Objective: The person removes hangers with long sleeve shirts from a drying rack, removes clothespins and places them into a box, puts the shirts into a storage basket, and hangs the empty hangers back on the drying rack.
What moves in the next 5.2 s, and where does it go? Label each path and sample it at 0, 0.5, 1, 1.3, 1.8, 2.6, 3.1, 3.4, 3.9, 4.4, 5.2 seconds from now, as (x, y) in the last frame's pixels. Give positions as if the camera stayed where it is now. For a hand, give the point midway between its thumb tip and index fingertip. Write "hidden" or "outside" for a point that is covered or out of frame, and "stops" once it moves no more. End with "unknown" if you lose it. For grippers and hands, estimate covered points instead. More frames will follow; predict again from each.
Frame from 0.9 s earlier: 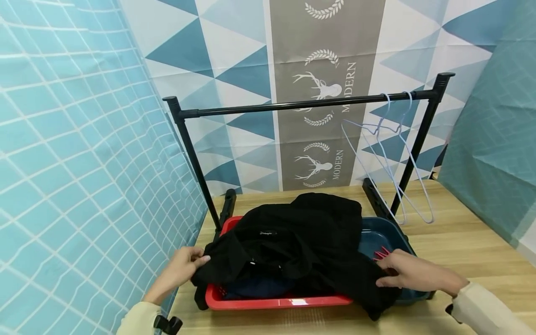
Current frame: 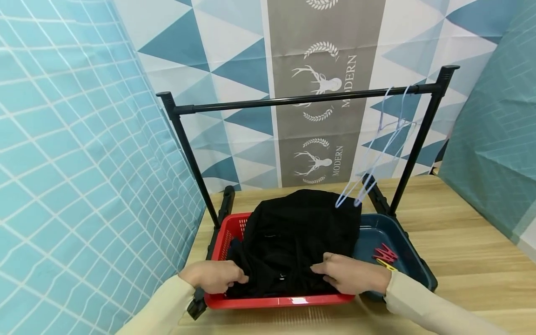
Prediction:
black long sleeve shirt: (293, 244) (292, 243) (293, 244) (291, 242) (284, 246) (281, 250) (282, 249) (284, 249) (283, 248) (278, 256) (278, 261)
left hand: (233, 287) (227, 240) (245, 222) (240, 220) (223, 237) (219, 257) (241, 216) (249, 222) (225, 233) (216, 293) (234, 265)
right hand: (313, 278) (335, 233) (335, 231) (336, 228) (320, 223) (312, 257) (327, 219) (329, 220) (331, 213) (329, 281) (317, 264)

